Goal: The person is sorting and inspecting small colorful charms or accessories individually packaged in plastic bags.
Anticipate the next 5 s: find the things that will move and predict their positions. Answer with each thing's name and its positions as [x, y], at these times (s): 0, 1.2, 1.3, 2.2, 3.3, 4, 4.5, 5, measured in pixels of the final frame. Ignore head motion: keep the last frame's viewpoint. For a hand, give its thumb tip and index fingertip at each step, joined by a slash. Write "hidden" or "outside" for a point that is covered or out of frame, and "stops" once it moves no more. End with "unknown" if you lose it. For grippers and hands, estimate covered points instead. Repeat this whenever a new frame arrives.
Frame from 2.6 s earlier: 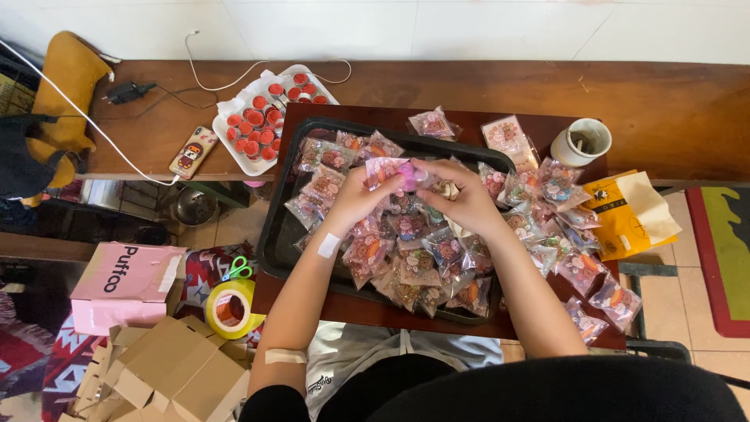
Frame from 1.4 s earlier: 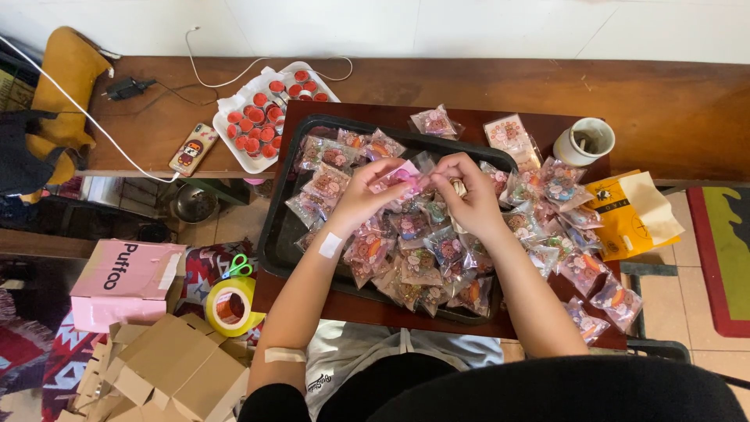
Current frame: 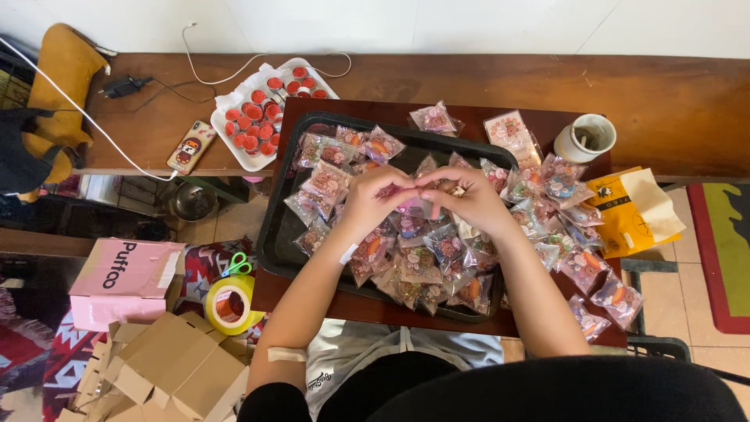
pink charm packet: [407, 202] [388, 179] [387, 173] [395, 181] [401, 187] [411, 175] stops
small beige cloth: [462, 220] [495, 201] [516, 189] hidden [465, 223] [456, 212] [457, 215] [461, 217]
left hand: [416, 192]/[410, 187] [376, 159]/[372, 161] [377, 156]/[371, 157] [392, 164]/[388, 163] [395, 170]/[391, 166] [399, 176]/[398, 171] [395, 169]/[394, 164] [394, 170]/[393, 168]
right hand: [426, 196]/[418, 184] [507, 133]/[501, 136] [530, 122]/[525, 127] [612, 127]/[618, 128] [419, 200]/[417, 178] [430, 170]/[432, 166] stops

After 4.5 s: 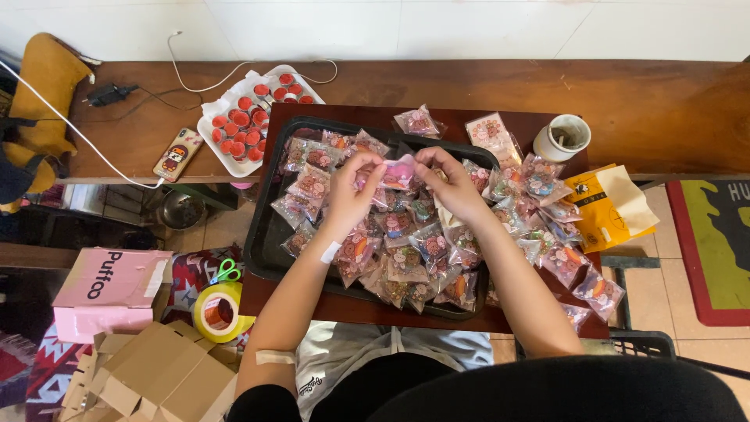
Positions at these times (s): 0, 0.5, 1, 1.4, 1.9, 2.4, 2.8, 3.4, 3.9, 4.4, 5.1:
pink charm packet: [397, 173] [399, 172] [402, 162] [398, 163] [400, 161] [403, 167] [404, 175] [397, 194] [401, 188] [399, 188] [392, 182]
small beige cloth: [445, 213] [449, 215] [448, 213] [450, 212] [452, 213] [453, 211] [450, 212] [440, 195] [430, 180] [429, 172] hidden
left hand: [383, 169]/[382, 165] [382, 171]/[382, 168] [392, 178]/[395, 172] [386, 178]/[383, 180] [386, 180]/[376, 179] [386, 182]/[383, 157] [389, 183]/[390, 168] [404, 214]/[398, 200] [417, 201]/[418, 168] [416, 196]/[414, 169] [301, 190]/[294, 182]
right hand: [419, 167]/[420, 166] [421, 165]/[419, 164] [421, 170]/[420, 171] [422, 175]/[427, 178] [421, 178]/[436, 180] [422, 189]/[420, 161] [423, 181]/[429, 179] [456, 210]/[467, 215] [441, 167]/[435, 146] [433, 175]/[432, 161] [447, 131]/[447, 125]

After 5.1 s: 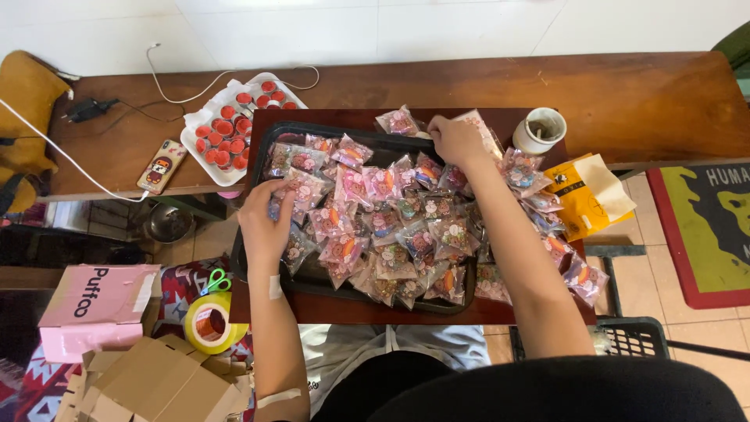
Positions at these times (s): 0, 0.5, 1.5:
clear charm packet with pink cartoon print: [302, 189] [301, 189] [288, 157]
purple and orange charm packet: [352, 151] [352, 151] [323, 150]
left hand: [291, 193]/[284, 185] [311, 206]/[287, 180] [292, 172]/[272, 156]
right hand: [434, 131]/[434, 125] [426, 139]/[425, 130] [334, 169]/[323, 153]

